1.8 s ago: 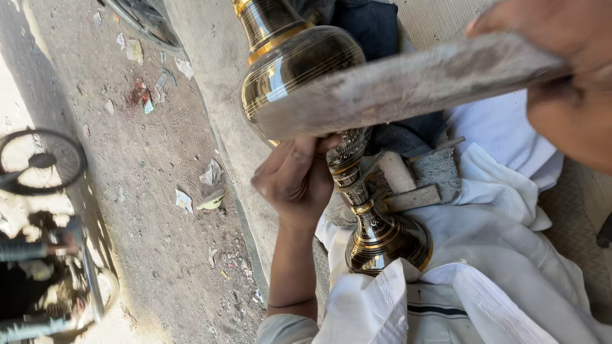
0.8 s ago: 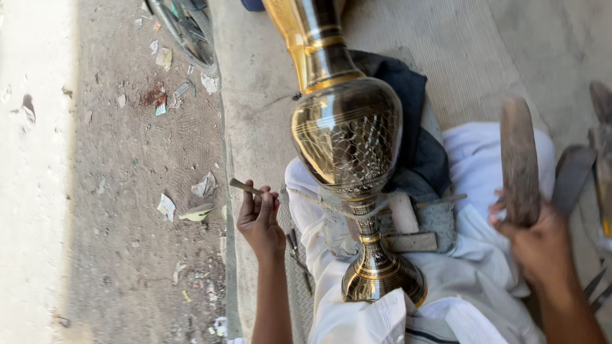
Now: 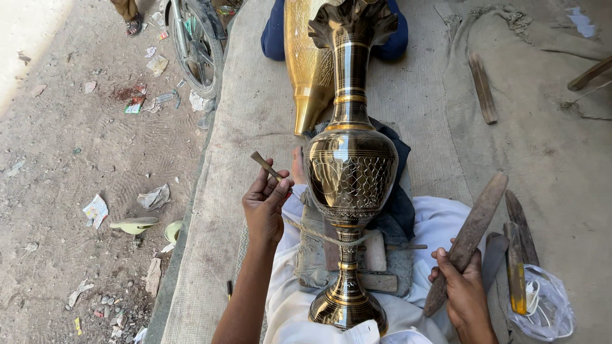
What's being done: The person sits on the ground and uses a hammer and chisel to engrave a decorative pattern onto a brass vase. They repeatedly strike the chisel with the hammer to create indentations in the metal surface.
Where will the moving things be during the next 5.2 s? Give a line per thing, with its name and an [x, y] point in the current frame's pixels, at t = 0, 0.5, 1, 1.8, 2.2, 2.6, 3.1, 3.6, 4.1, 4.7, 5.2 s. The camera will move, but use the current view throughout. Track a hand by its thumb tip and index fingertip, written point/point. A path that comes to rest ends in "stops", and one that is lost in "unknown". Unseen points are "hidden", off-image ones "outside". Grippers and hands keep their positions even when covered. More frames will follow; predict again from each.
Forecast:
flat wooden hammer stick: [466, 244] [418, 167] [402, 169] [410, 169] [403, 168] [441, 157] [402, 155] [427, 82] [430, 161] [439, 146] [471, 159]
small metal chisel: [270, 169] [298, 133] [284, 133] [287, 134] [276, 126] [275, 107] [360, 128] [353, 133] [382, 153] [372, 145] [399, 153]
left hand: [283, 181]/[270, 160] [305, 126]/[302, 115] [292, 130]/[284, 119] [295, 128]/[290, 117] [286, 129]/[278, 116] [296, 126]/[279, 101] [359, 150]/[360, 115] [354, 152]/[356, 122] [365, 164]/[382, 151] [356, 162]/[378, 133] [373, 166]/[403, 148]
right hand: [440, 252]/[452, 241] [389, 194]/[401, 177] [376, 201]/[386, 196] [382, 202]/[392, 193] [378, 200]/[384, 193] [402, 195]/[420, 183] [409, 181]/[422, 166] [458, 131]/[453, 93] [444, 181]/[451, 167] [473, 172]/[465, 149] [433, 196]/[447, 173]

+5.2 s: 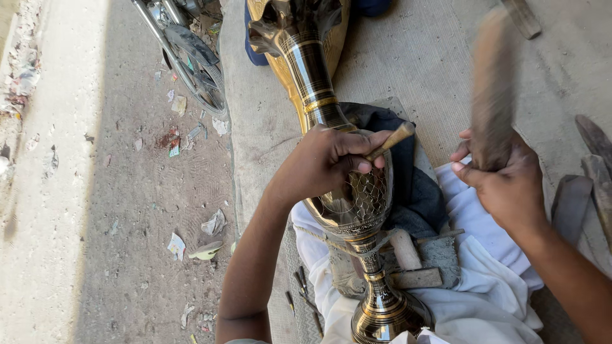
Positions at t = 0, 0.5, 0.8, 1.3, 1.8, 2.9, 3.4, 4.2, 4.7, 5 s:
flat wooden hammer stick: [493, 110] [451, 92] [499, 29] [428, 87] [402, 69] [462, 92] [462, 20] [400, 83] [376, 33] [385, 29]
small metal chisel: [389, 142] [353, 134] [334, 149] [321, 135] [338, 129] [370, 127] [334, 134] [325, 157] [313, 142] [319, 134]
left hand: [365, 166]/[392, 136] [351, 155]/[354, 125] [337, 169]/[329, 140] [339, 155]/[314, 128] [349, 153]/[332, 126] [358, 152]/[368, 119] [336, 160]/[332, 132] [336, 172]/[315, 150] [333, 159]/[312, 139] [338, 156]/[320, 134]
right hand: [457, 167]/[466, 136] [496, 126]/[480, 96] [467, 74]/[444, 43] [491, 78]/[450, 57] [475, 72]/[438, 49] [488, 130]/[485, 97] [491, 79]/[465, 60] [489, 64]/[434, 48] [446, 65]/[414, 37] [446, 55]/[428, 35]

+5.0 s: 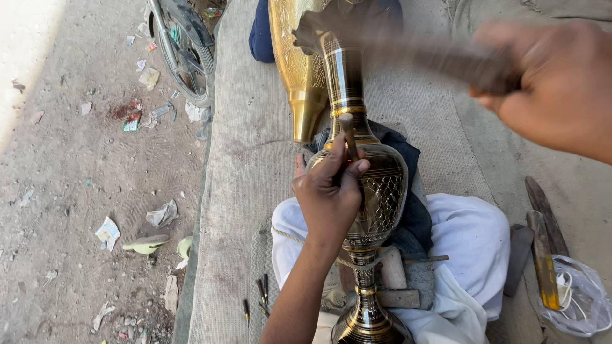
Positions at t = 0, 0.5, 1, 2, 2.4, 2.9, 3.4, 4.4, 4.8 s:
flat wooden hammer stick: [440, 57] [473, 130] [488, 126] [432, 89] [451, 95] hidden hidden hidden [484, 228]
small metal chisel: [349, 137] [379, 132] [398, 145] [334, 158] [300, 162] [253, 178] [268, 173] [291, 169] [315, 171]
left hand: [361, 162]/[351, 137] [375, 163]/[381, 139] [377, 170]/[399, 142] [346, 171]/[335, 148] [327, 173]/[306, 151] [273, 189]/[255, 169] [289, 186]/[271, 163] [312, 187]/[294, 158] [337, 190]/[315, 157]
right hand: [488, 95]/[477, 74] [527, 154]/[504, 129] [494, 163]/[500, 132] [504, 80]/[463, 57] [533, 116]/[500, 86] outside/[488, 331] outside outside/[452, 335] [456, 246]/[465, 233]

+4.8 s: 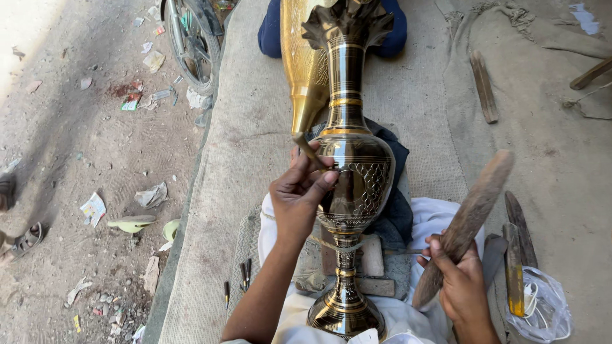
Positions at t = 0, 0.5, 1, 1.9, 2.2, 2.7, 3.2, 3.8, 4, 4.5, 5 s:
flat wooden hammer stick: [463, 229] [435, 156] [406, 105] [497, 106] [470, 203] [496, 255] [485, 201] [479, 148] [480, 150] [436, 151] [367, 103]
small metal chisel: [313, 156] [333, 164] [333, 168] [374, 168] [399, 188] [403, 205] [373, 154] [379, 164] [378, 168] [358, 171] [324, 177]
left hand: [331, 175]/[315, 143] [346, 174]/[330, 149] [345, 175]/[326, 152] [361, 186]/[372, 158] [363, 198]/[396, 182] [372, 204]/[399, 200] [362, 176]/[375, 149] [349, 179]/[377, 153] [349, 182]/[377, 155] [346, 182]/[359, 162] [337, 184]/[323, 160]
right hand: [436, 243]/[445, 233] [457, 181]/[448, 141] [471, 114]/[420, 72] [479, 161]/[486, 128] [476, 213]/[490, 198] [464, 234]/[465, 241] [453, 225]/[467, 212] [459, 184]/[474, 166] [466, 183]/[478, 170] [481, 173]/[458, 134] [458, 124]/[407, 101]

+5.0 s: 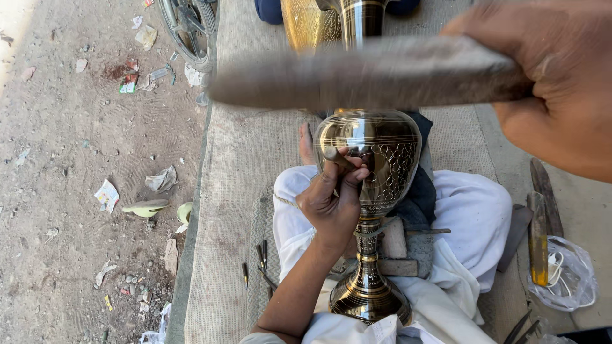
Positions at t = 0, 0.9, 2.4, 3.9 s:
flat wooden hammer stick: [392, 75] [455, 11] [588, 111] [587, 117]
small metal chisel: [342, 161] [341, 141] [418, 146] [414, 138]
left hand: [357, 167]/[341, 143] [362, 148]/[339, 124] [381, 161]/[414, 136] [388, 154]/[410, 129]
right hand: [504, 94]/[441, 70] [435, 37]/[432, 20] [511, 158]/[528, 139] [507, 161]/[537, 131]

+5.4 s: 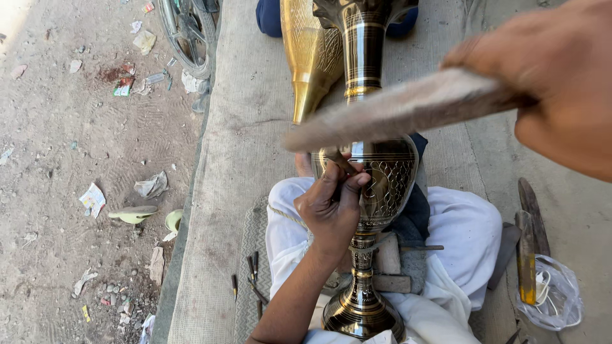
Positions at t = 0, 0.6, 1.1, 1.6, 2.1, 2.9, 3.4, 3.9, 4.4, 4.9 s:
flat wooden hammer stick: [421, 108] [482, 98] [472, 146] [571, 114] [436, 102] [382, 87] [443, 103] [389, 124] [428, 79] [473, 164]
small metal chisel: [342, 162] [377, 147] [407, 163] [397, 162] [357, 152] [331, 176] [357, 160] [347, 171] [360, 162] [405, 170]
left hand: [360, 172]/[344, 148] [375, 166]/[382, 140] [380, 177]/[408, 155] [364, 175]/[394, 153] [356, 169]/[357, 149] [352, 180]/[336, 160] [367, 172]/[354, 147] [361, 173]/[351, 155] [364, 173]/[367, 153] [380, 185]/[406, 160]
right hand: [516, 97]/[454, 62] [565, 132]/[523, 93] [488, 187]/[503, 149] [504, 159]/[522, 130] [507, 101]/[468, 70] [502, 101]/[442, 72] [521, 111]/[480, 79] [492, 119]/[440, 77] [536, 134]/[495, 92] [521, 195]/[508, 159]

